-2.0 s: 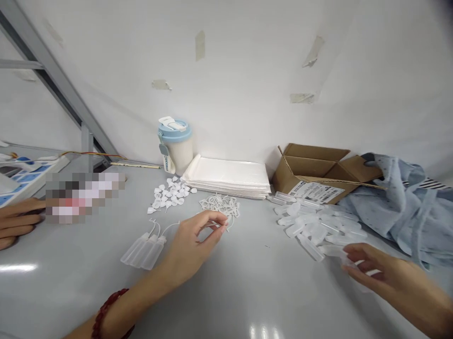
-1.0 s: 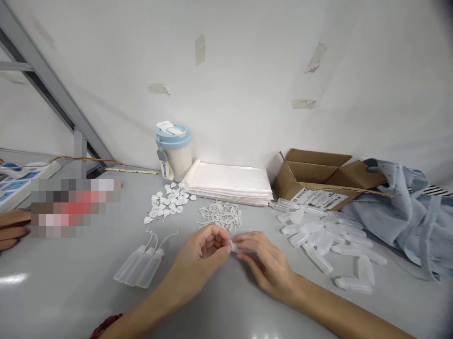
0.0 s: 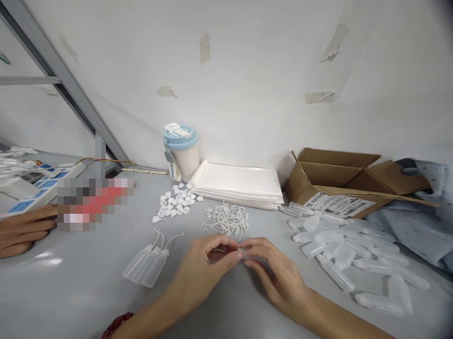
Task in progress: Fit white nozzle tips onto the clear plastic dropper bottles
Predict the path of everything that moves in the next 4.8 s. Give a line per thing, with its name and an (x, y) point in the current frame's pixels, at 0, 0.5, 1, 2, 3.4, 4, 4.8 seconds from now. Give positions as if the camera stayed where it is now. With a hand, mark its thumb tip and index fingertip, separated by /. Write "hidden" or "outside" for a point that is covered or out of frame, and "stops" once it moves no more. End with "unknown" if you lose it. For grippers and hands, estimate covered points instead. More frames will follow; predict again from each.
clear plastic dropper bottle: (251, 256) (251, 261) (249, 261) (250, 260) (258, 250) (253, 261) (250, 258)
white nozzle tip with thin tail: (234, 250) (235, 253) (235, 254) (228, 256) (248, 233) stops
left hand: (241, 252)/(242, 253) (246, 256)/(246, 263) (245, 258)/(246, 265) (239, 256)/(242, 258) (246, 266)/(253, 250) (247, 269)/(253, 246) (245, 264)/(251, 240)
right hand: (253, 262)/(242, 257) (258, 267)/(238, 260) (253, 267)/(236, 260) (249, 264)/(238, 253) (255, 239)/(250, 230) (250, 259)/(244, 241) (241, 263)/(245, 244)

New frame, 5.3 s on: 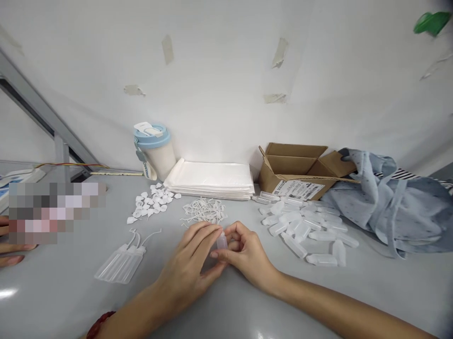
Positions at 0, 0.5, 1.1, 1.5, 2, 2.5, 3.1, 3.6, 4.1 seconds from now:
clear plastic dropper bottle: (222, 247) (172, 254) (141, 269) (140, 271) (138, 269) stops
white nozzle tip with thin tail: (222, 227) (179, 228) (155, 240) stops
white nozzle tip with thin tail: hidden hidden hidden hidden hidden hidden (211, 214) (193, 211) (200, 216)
left hand: (220, 253)/(227, 232) (175, 263)/(181, 232) (135, 281)/(152, 245) (134, 287)/(156, 246) (125, 284)/(154, 248) (141, 275)/(158, 240) (205, 218)/(205, 225) (189, 211)/(195, 213) (197, 220)/(204, 222)
right hand: (209, 257)/(223, 239) (223, 231)/(222, 242) (221, 227)/(220, 248) (216, 233)/(219, 254) (217, 231)/(220, 252) (224, 229)/(229, 248) (270, 199)/(264, 200) (272, 201)/(261, 197) (273, 204)/(259, 198)

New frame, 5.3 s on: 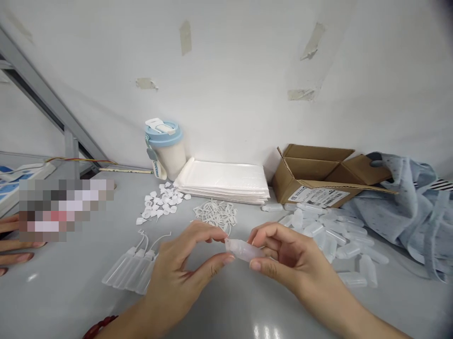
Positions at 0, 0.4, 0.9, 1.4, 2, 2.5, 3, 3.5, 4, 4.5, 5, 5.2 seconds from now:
clear plastic dropper bottle: (245, 250) (249, 248) (251, 249) (245, 249) (248, 254) (248, 257) (257, 251) (256, 257) (254, 258) (240, 269) (160, 284) (156, 279)
white nozzle tip with thin tail: (224, 242) (231, 244) (228, 237) (222, 231) (228, 238) (228, 237) (243, 227) (248, 220) (251, 220) (246, 235) (180, 253) (181, 252)
left hand: (226, 249)/(228, 240) (227, 251)/(237, 243) (221, 241)/(221, 243) (227, 246)/(228, 248) (229, 248)/(230, 248) (229, 247)/(220, 255) (234, 259)/(246, 240) (249, 270)/(248, 242) (244, 266)/(251, 248) (222, 275)/(236, 253) (146, 291)/(176, 266) (139, 288)/(173, 264)
right hand: (250, 259)/(255, 251) (269, 260)/(249, 257) (271, 259)/(254, 259) (256, 262)/(248, 256) (251, 267)/(239, 243) (248, 265)/(237, 244) (251, 259)/(242, 238) (245, 259)/(243, 248) (246, 259)/(243, 248) (252, 257)/(246, 238) (275, 209)/(269, 205) (279, 209)/(270, 205)

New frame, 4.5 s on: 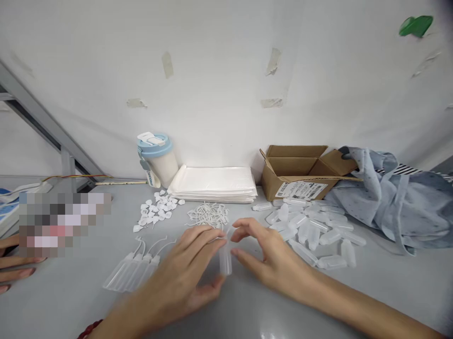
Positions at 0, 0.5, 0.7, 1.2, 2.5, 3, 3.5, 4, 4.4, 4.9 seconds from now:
clear plastic dropper bottle: (225, 257) (159, 281) (156, 276) (151, 281) hidden hidden hidden (156, 274) stops
white nozzle tip with thin tail: (232, 229) (176, 253) (177, 252) (175, 250) hidden hidden hidden hidden hidden (174, 250)
clear plastic dropper bottle: (263, 206) (261, 207) (263, 206) (260, 205) (239, 230) (237, 235) (236, 240) (235, 247) (233, 252) (231, 255)
white nozzle tip with thin tail: hidden hidden hidden hidden (209, 216) (198, 221) (196, 230) (213, 243) (222, 237) (225, 242)
left hand: (212, 267)/(223, 245) (143, 291)/(170, 265) (136, 289)/(168, 263) (138, 293)/(174, 255) (197, 227)/(213, 222) (201, 222)/(205, 215) (208, 218)/(208, 229) (224, 233)/(222, 249) (226, 241)/(229, 241) (228, 245)/(233, 252)
right hand: (238, 248)/(232, 232) (262, 205)/(257, 203) (266, 205)/(258, 203) (265, 205)/(255, 203) (238, 236)/(236, 227) (236, 241)/(231, 232) (236, 248)/(228, 234) (236, 255)/(224, 239) (234, 262)/(223, 236) (230, 264)/(219, 247)

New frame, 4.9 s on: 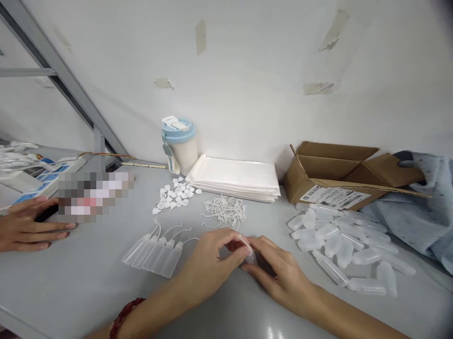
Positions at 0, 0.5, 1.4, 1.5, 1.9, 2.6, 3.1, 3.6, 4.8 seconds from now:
clear plastic dropper bottle: (250, 256) (253, 254) (254, 250) (254, 251) (258, 242) (257, 251) (254, 238) (253, 255) (181, 263)
white nozzle tip with thin tail: (244, 241) (246, 235) (246, 232) (247, 232) (254, 222) (240, 229) (249, 212) (256, 218) (196, 235)
left hand: (248, 246)/(252, 253) (247, 249)/(248, 251) (250, 253)/(252, 252) (250, 253)/(252, 248) (250, 254)/(258, 244) (253, 244)/(255, 246) (247, 244)/(252, 227) (252, 254)/(256, 237) (173, 271)/(190, 249)
right hand: (248, 264)/(238, 246) (250, 262)/(249, 245) (253, 257)/(255, 250) (253, 256)/(256, 249) (253, 244)/(263, 244) (252, 258)/(261, 254) (259, 247)/(261, 243) (256, 259)/(262, 256) (255, 262)/(256, 256)

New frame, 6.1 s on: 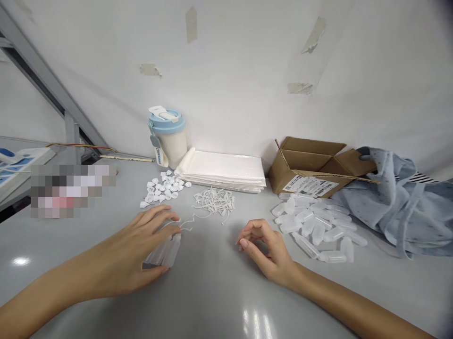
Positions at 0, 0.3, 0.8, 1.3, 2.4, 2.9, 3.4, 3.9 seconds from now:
clear plastic dropper bottle: hidden hidden hidden hidden (284, 209) (253, 244) (253, 252) (253, 254)
white nozzle tip with thin tail: hidden hidden hidden (210, 187) (220, 213) (227, 231) (234, 246) (236, 247)
left hand: (161, 258)/(182, 236) (161, 258)/(184, 234) (200, 212)/(204, 209) (206, 189)/(209, 193) (204, 221)/(222, 218) (222, 230)/(226, 237) (227, 240)/(230, 250) (227, 244)/(231, 255)
right hand: (244, 241)/(244, 236) (244, 241)/(245, 234) (244, 239)/(244, 234) (245, 235)/(245, 232) (288, 205)/(280, 204) (256, 253)/(250, 240) (256, 264)/(249, 251) (253, 261)/(248, 249)

